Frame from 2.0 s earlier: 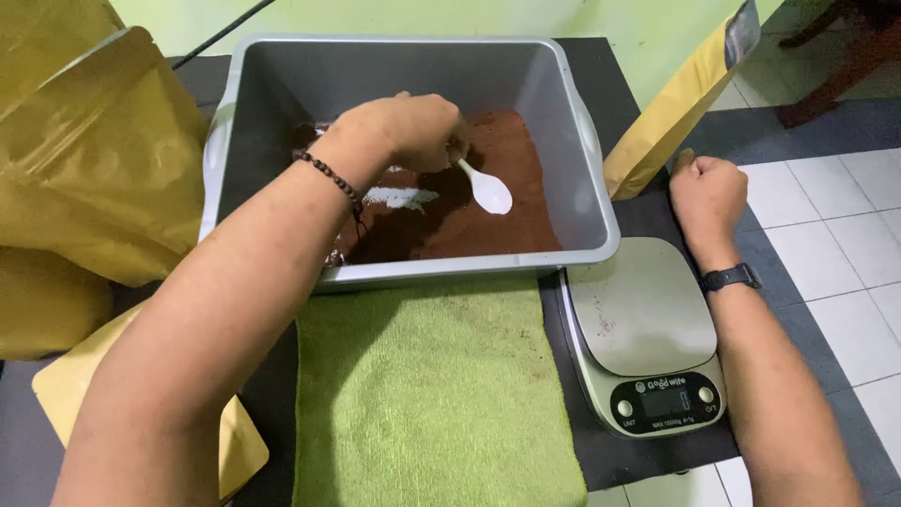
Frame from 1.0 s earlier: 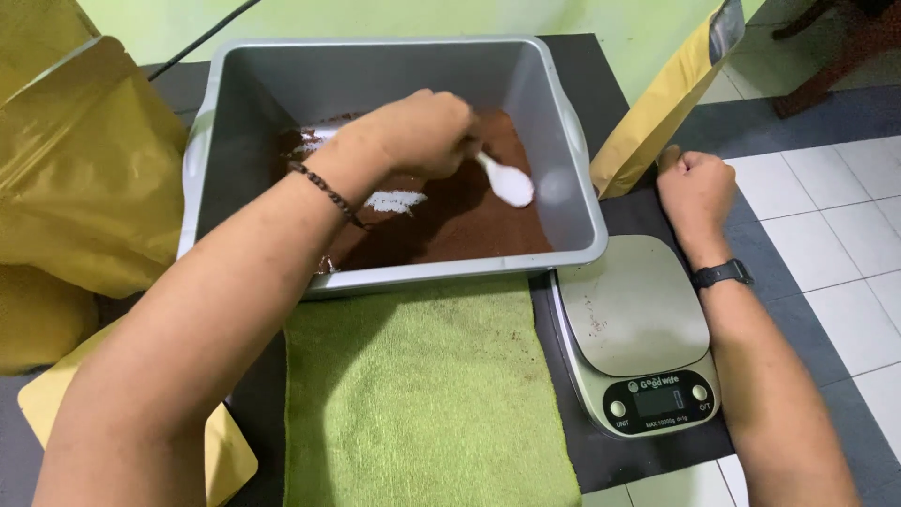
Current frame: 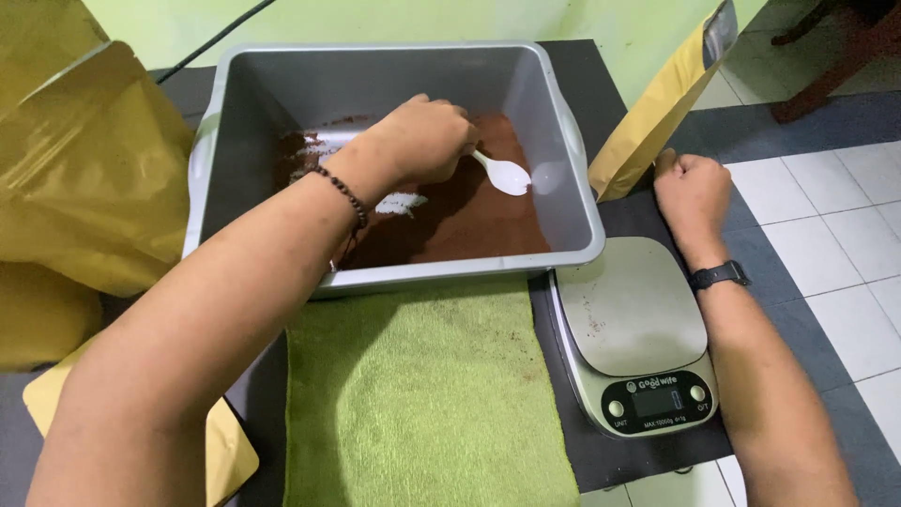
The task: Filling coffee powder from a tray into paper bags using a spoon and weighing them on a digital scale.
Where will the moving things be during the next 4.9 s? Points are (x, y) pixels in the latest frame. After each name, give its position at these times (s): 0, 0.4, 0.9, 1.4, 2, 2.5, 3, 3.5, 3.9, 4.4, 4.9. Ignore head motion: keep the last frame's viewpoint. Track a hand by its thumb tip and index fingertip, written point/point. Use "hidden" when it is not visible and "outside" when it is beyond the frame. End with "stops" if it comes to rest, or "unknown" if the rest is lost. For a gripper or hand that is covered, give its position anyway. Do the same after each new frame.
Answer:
white plastic spoon: (498, 170) (498, 158) (490, 140) (486, 130) (487, 130) (488, 113) (478, 118) (473, 110) (459, 126) (476, 141) (494, 158)
left hand: (449, 145)/(456, 160) (448, 136)/(457, 138) (435, 130)/(439, 154) (437, 131)/(443, 135) (445, 133)/(468, 118) (437, 121)/(463, 109) (425, 121)/(464, 117) (430, 117)/(435, 131) (430, 134)/(432, 133) (408, 132)/(409, 131) (456, 151)/(466, 154)
right hand: (671, 160)/(690, 190) (671, 156)/(689, 188) (671, 156)/(691, 188) (681, 144)/(693, 185) (617, 178)/(700, 94) (604, 181)/(638, 141) (597, 183)/(621, 151) (597, 181)/(619, 153) (598, 181)/(623, 151) (591, 187)/(632, 144) (590, 183)/(634, 142)

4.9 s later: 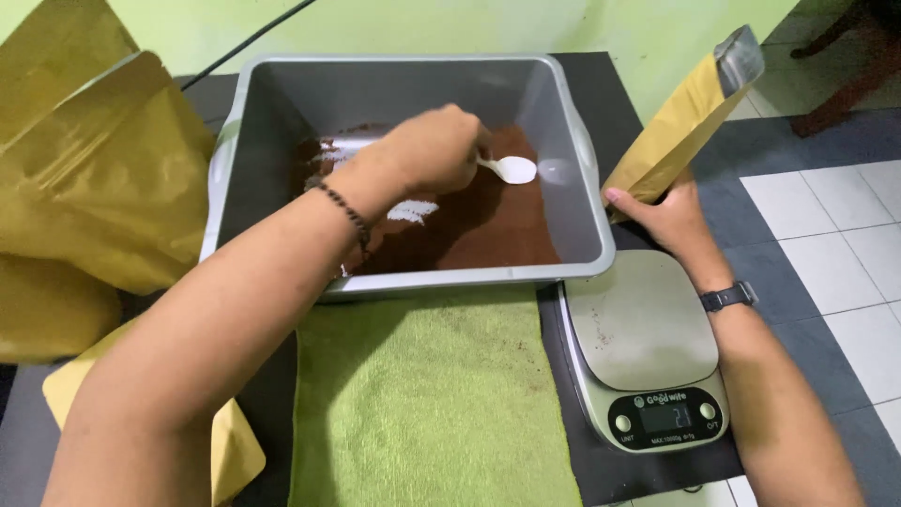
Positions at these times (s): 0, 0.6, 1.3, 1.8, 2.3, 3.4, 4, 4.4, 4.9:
white plastic spoon: (507, 169) (503, 157) (497, 143) (488, 121) hidden hidden (490, 165) (481, 140) (474, 148)
open yellow foil-lined paper bag: (681, 128) (680, 128) (680, 128) (691, 70) (530, 70) (539, 104) (568, 85) (592, 72) (606, 86)
left hand: (469, 161)/(479, 165) (465, 155)/(474, 158) (454, 156)/(461, 155) (465, 123)/(476, 119) (428, 117)/(428, 130) (437, 133)/(436, 151) (430, 148)/(443, 165) (432, 122)/(459, 131) (423, 126)/(454, 141)
right hand: (602, 196)/(647, 156) (602, 194)/(649, 151) (601, 193)/(652, 149) (683, 132)/(754, 32) outside (600, 97)/(578, 23) (635, 88)/(616, 23) (604, 121)/(645, 48) (616, 125)/(625, 31)

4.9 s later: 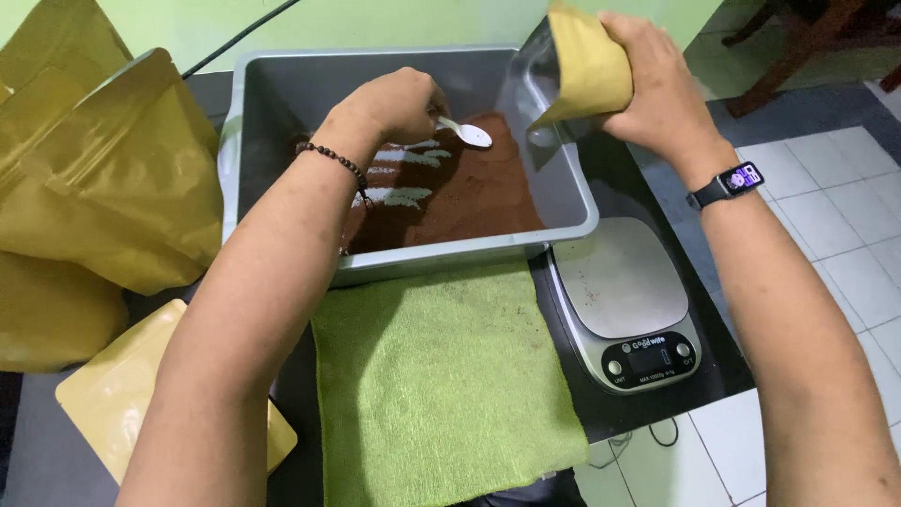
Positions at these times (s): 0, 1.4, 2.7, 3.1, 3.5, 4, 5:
white plastic spoon: (465, 132) (456, 128) (487, 61) (547, 36) (444, 114) (463, 149) (496, 164)
open yellow foil-lined paper bag: (580, 70) (595, 78) (594, 86) (607, 90) (645, 97) (648, 110) (655, 112)
left hand: (418, 114)/(445, 128) (463, 130)/(414, 116) (426, 41)/(450, 63) (482, 35)/(510, 28) (401, 106)/(412, 119) (446, 153)/(452, 151) (439, 159)/(449, 159)
right hand: (592, 105)/(597, 21) (603, 127)/(610, 45) (594, 127)/(560, 64) (593, 132)/(579, 42) (607, 117)/(664, 50) (601, 150)/(665, 86) (585, 159)/(613, 139)

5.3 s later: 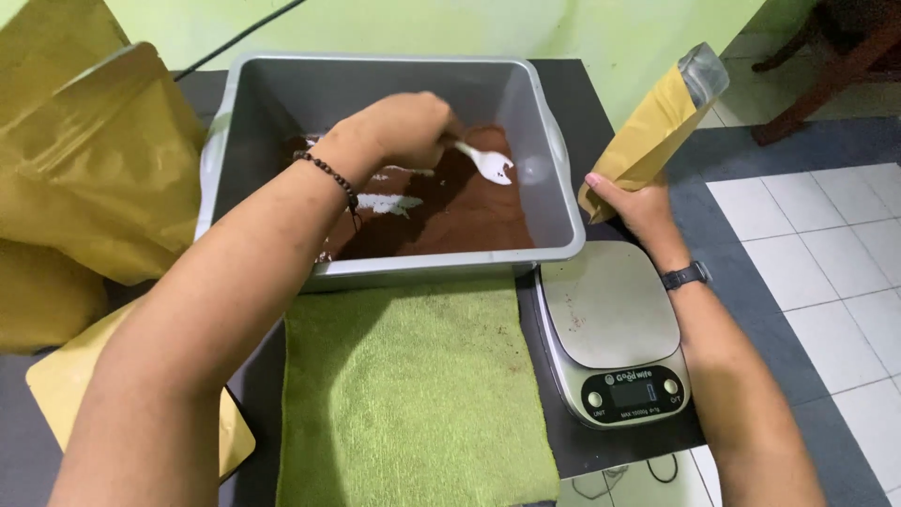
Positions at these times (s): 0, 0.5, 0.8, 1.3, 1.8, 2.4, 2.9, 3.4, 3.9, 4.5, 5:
white plastic spoon: (483, 161) (485, 143) (477, 141) (482, 140) (480, 133) (486, 114) (484, 109) (481, 133) (482, 121) (482, 121) (482, 132)
left hand: (424, 139)/(452, 157) (446, 130)/(440, 139) (437, 134)/(432, 143) (438, 134)/(441, 144) (441, 130)/(447, 135) (443, 116)/(456, 116) (438, 115)/(453, 116) (439, 125)/(449, 138) (439, 118)/(445, 132) (455, 123)/(455, 120) (434, 131)/(441, 147)

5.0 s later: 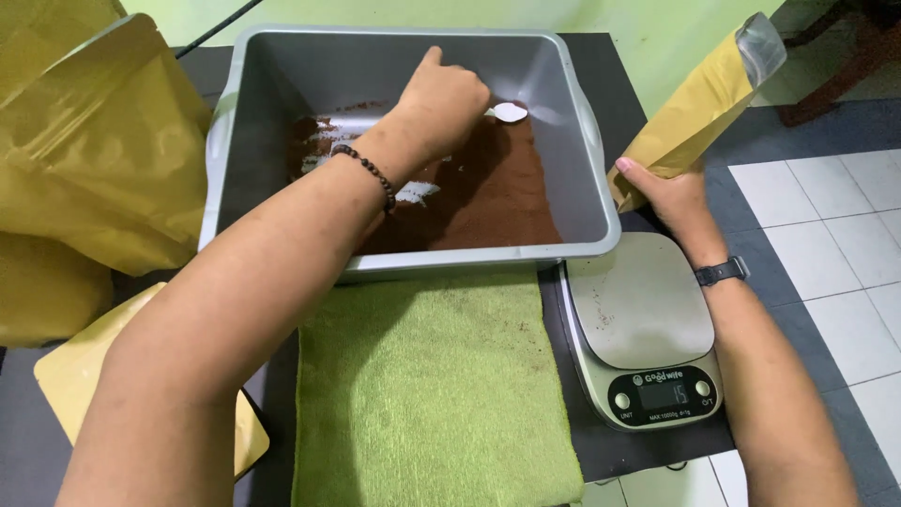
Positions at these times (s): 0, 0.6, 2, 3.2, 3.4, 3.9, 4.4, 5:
white plastic spoon: (503, 111) (512, 78) (502, 125) (509, 154) (514, 150) (513, 142) (514, 147) (509, 149)
left hand: (451, 111)/(458, 128) (451, 92)/(466, 95) (458, 108)/(468, 119) (466, 125)/(468, 144) (473, 118)/(490, 134) (473, 117)/(512, 126) (467, 122)/(461, 138) (468, 132)/(465, 142)

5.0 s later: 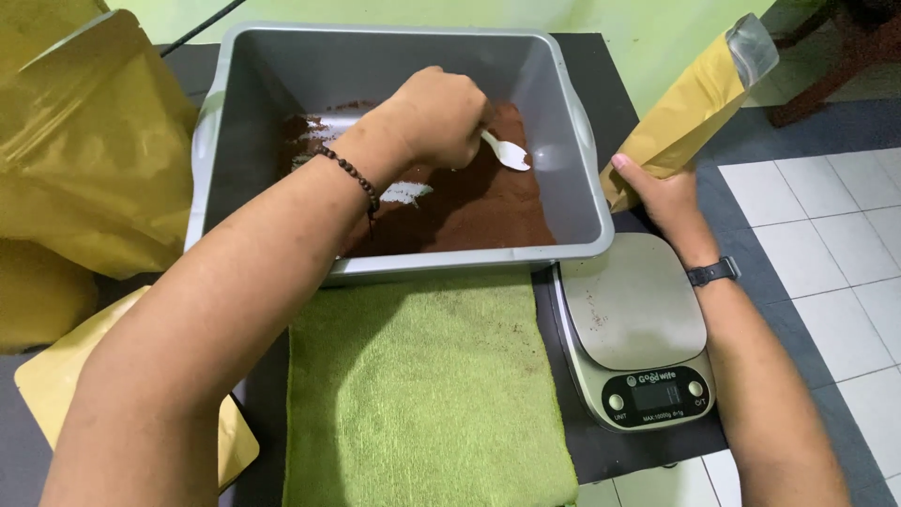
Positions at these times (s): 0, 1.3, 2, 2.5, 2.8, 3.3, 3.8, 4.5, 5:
white plastic spoon: (503, 151) (505, 118) (496, 113) (495, 119) (497, 110) (502, 86) (494, 112) (497, 101) (503, 96)
left hand: (461, 134)/(459, 143) (470, 104)/(467, 115) (460, 96)/(456, 107) (445, 113)/(462, 108) (453, 107)/(460, 107) (446, 98)/(466, 90) (439, 120)/(448, 128) (449, 104)/(460, 108) (466, 103)/(470, 98)

